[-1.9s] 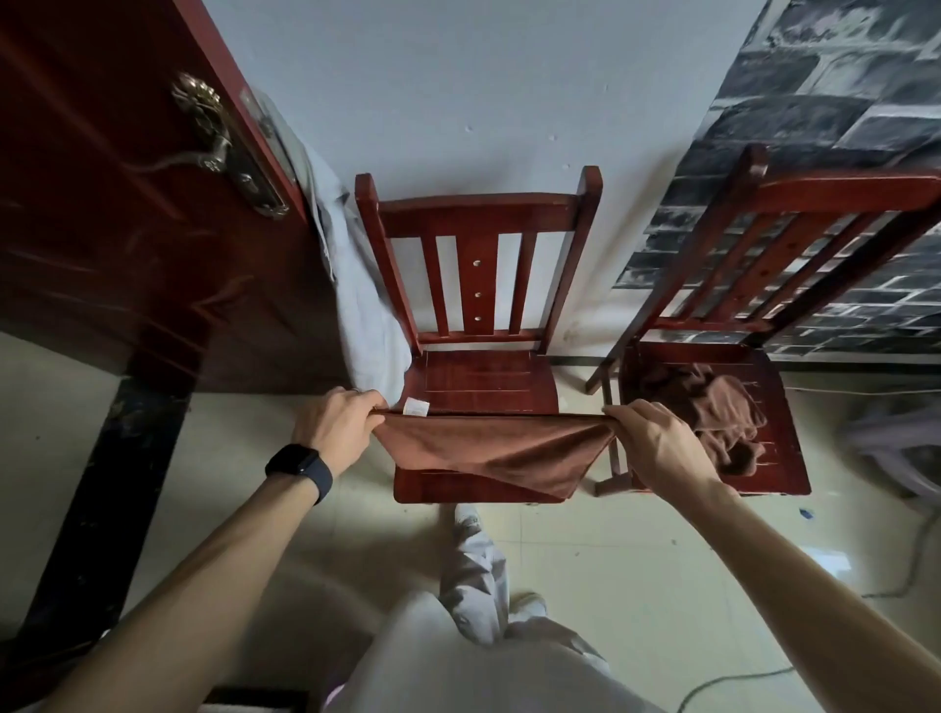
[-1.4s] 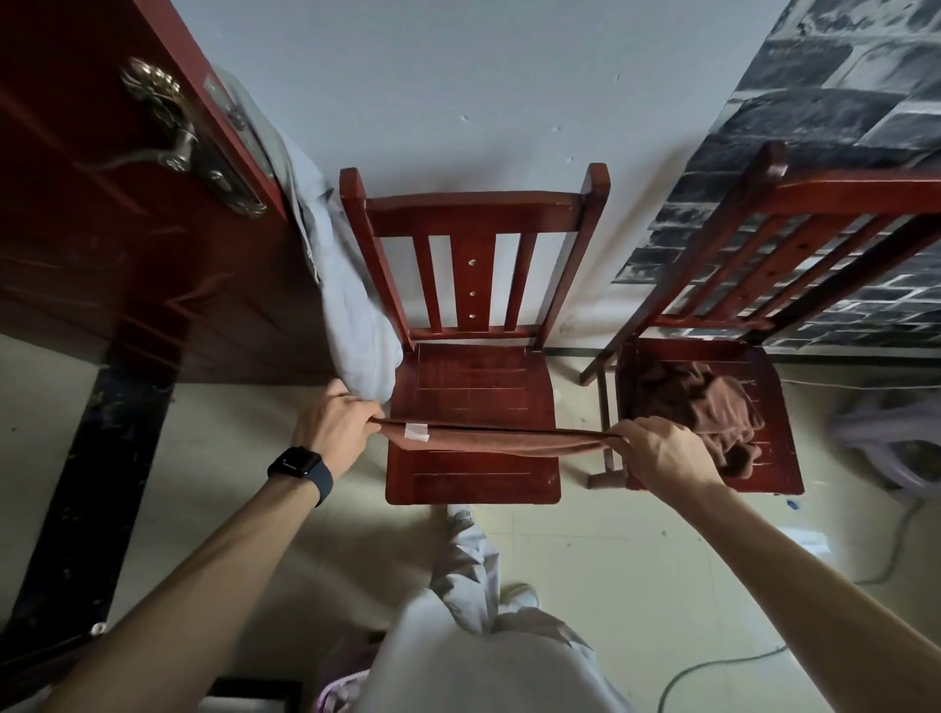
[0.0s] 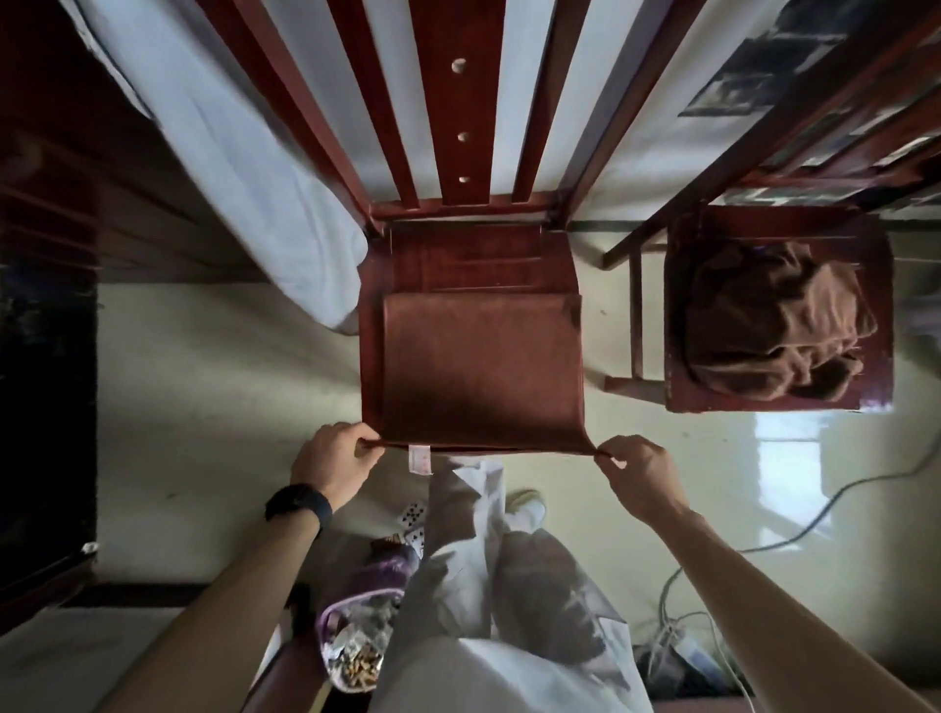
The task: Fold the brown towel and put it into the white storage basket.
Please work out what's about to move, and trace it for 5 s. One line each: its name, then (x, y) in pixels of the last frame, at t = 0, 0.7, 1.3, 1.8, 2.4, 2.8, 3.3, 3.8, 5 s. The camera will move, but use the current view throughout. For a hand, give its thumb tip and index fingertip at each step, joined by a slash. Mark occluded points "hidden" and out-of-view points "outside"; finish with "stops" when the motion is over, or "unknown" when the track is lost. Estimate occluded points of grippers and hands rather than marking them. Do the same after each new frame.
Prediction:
brown towel: (482, 379) (480, 346) (481, 342) (484, 340) (492, 341) (510, 340) (491, 332) (494, 391) (494, 347)
left hand: (381, 448)/(379, 444) (386, 300)/(379, 299) (387, 293)/(379, 296) (422, 323)/(407, 298) (438, 325)/(436, 283) (503, 323)/(516, 282) (456, 424)/(450, 431) (443, 473)/(429, 468) (445, 299)/(438, 307)
right hand: (599, 459)/(598, 456) (578, 302)/(580, 299) (572, 296)/(574, 296) (554, 322)/(566, 299) (547, 348)/(575, 316) (538, 434)/(554, 423) (540, 420)/(548, 420) (547, 484)/(557, 482) (543, 304)/(548, 307)

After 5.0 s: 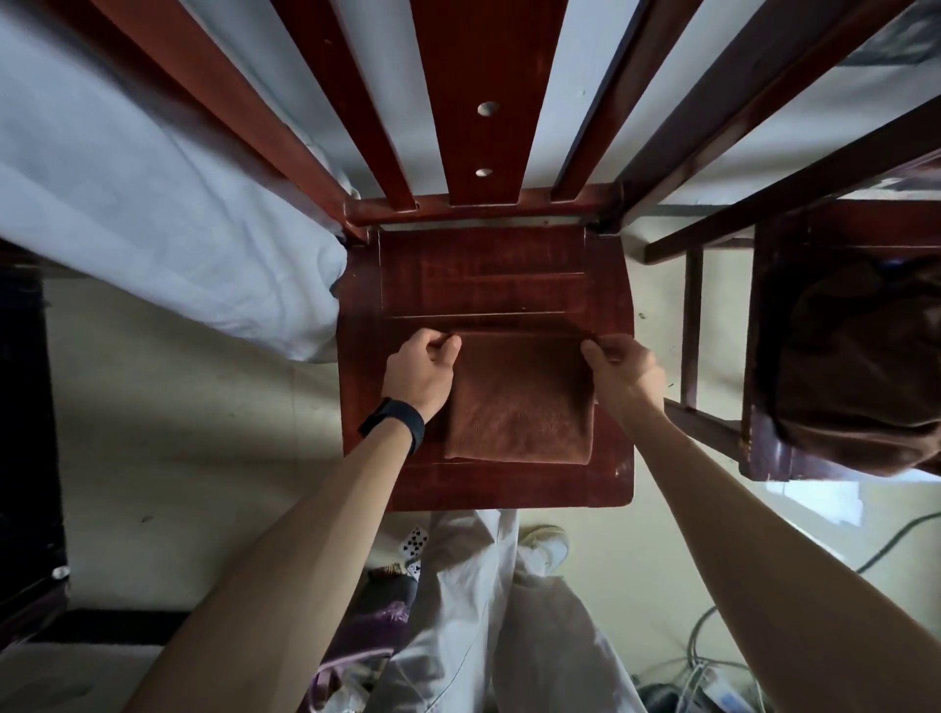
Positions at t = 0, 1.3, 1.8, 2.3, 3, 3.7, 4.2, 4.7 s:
brown towel: (520, 397) (518, 394) (533, 399) outside hidden hidden hidden outside
left hand: (454, 333)/(444, 339) (458, 382)/(431, 360) (478, 382)/(466, 374) (888, 639)/(877, 576) unknown
right hand: (589, 339)/(594, 339) (576, 388)/(602, 378) (590, 403)/(601, 392) outside unknown

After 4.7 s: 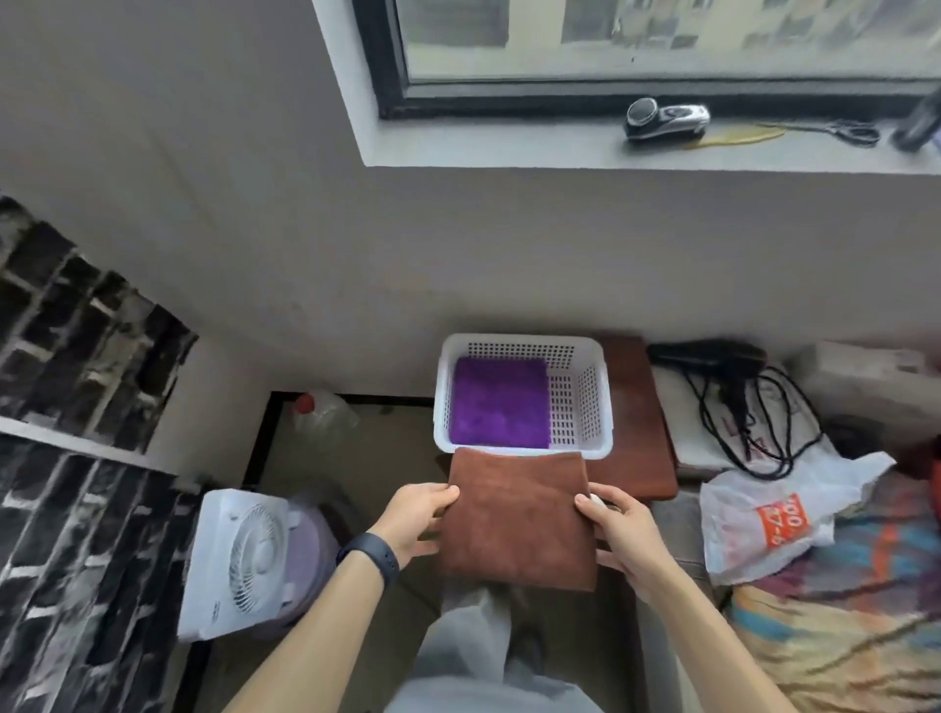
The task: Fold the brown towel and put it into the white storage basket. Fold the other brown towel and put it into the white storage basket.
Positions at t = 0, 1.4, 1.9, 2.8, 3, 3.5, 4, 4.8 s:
brown towel: (518, 519) (500, 385) (497, 396) (502, 397) (502, 397) hidden hidden hidden
left hand: (459, 490)/(468, 492) (483, 400)/(482, 360) (488, 415)/(489, 368) (465, 402)/(464, 392) (409, 496)/(407, 482) outside unknown
right hand: (576, 497)/(574, 487) (517, 388)/(529, 359) (507, 397)/(520, 371) (504, 417)/(496, 402) (460, 469)/(441, 468) outside outside outside

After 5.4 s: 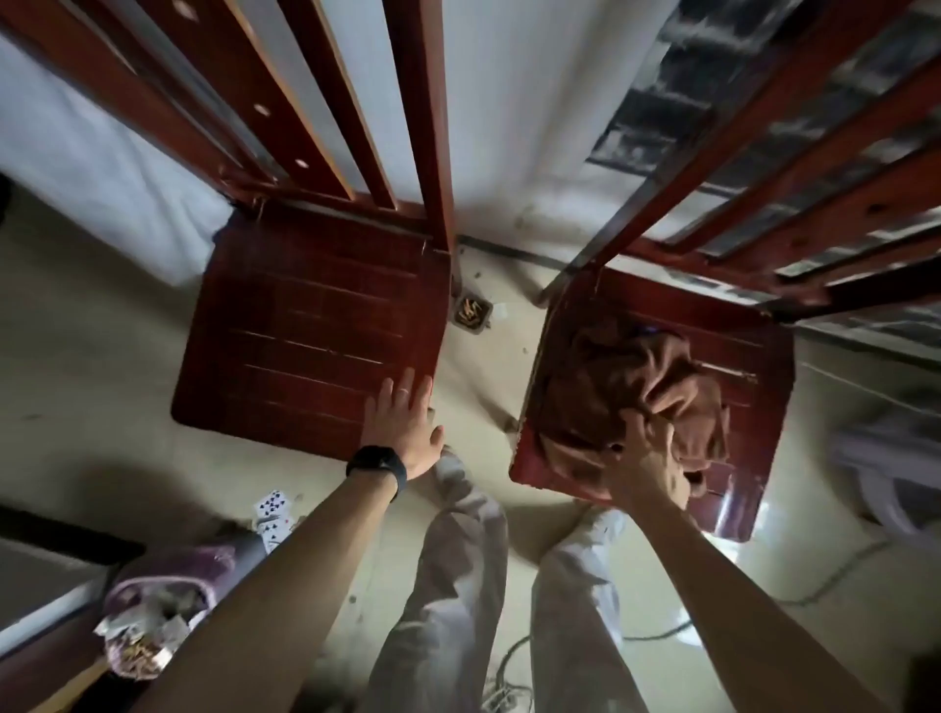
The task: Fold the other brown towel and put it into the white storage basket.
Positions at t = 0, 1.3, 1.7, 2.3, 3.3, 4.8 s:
brown towel: (635, 404) hidden hidden hidden outside outside

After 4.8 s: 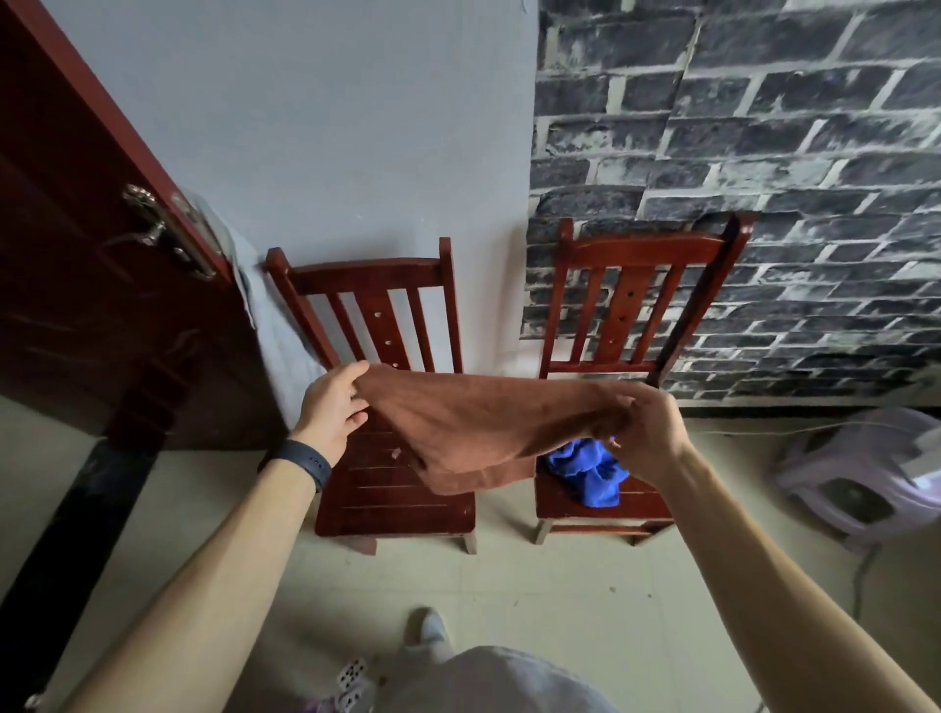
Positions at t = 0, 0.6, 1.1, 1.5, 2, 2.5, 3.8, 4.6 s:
brown towel: (485, 423) (425, 467) (439, 484) (421, 477) (400, 510) (374, 480) (407, 444) (402, 438)
left hand: (366, 363)/(371, 370) (322, 414)/(322, 421) (329, 446)/(330, 443) (314, 435)/(313, 443) (280, 506)/(279, 507) (289, 450)/(289, 455) (345, 497)/(338, 501) (337, 481)/(335, 497)
right hand: (609, 384)/(593, 392) (556, 431)/(551, 436) (555, 458)/(556, 456) (546, 425)/(549, 431) (526, 481)/(528, 483) (467, 442)/(470, 446) (466, 492)/(472, 497) (459, 487)/(461, 496)

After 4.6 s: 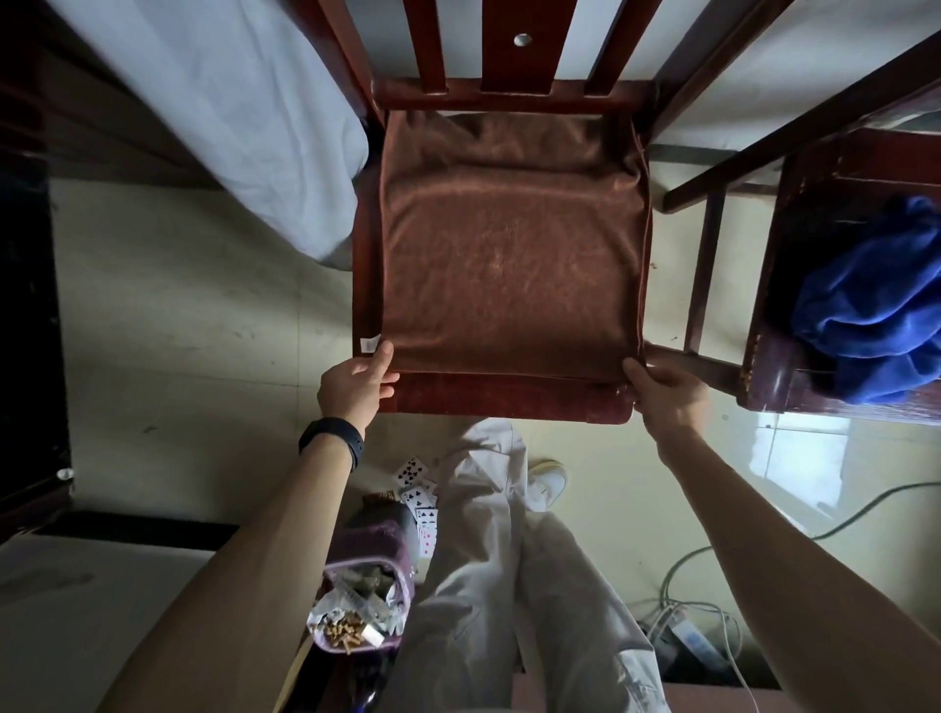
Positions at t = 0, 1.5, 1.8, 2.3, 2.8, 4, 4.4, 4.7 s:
brown towel: (513, 250) (625, 573) (626, 367) (544, 276) (510, 368) (504, 339) stops
left hand: (386, 338)/(386, 364) (170, 489)/(174, 479) (180, 226)/(126, 216) (279, 411)/(267, 397) (368, 443)/(361, 437) (385, 270)/(378, 270) (388, 283)/(365, 261) (446, 340)/(423, 291)
right hand: (627, 361)/(627, 378) outside outside (811, 420)/(828, 391) (664, 467)/(662, 460) (632, 281)/(640, 285) (633, 284)/(655, 275) (572, 334)/(608, 288)

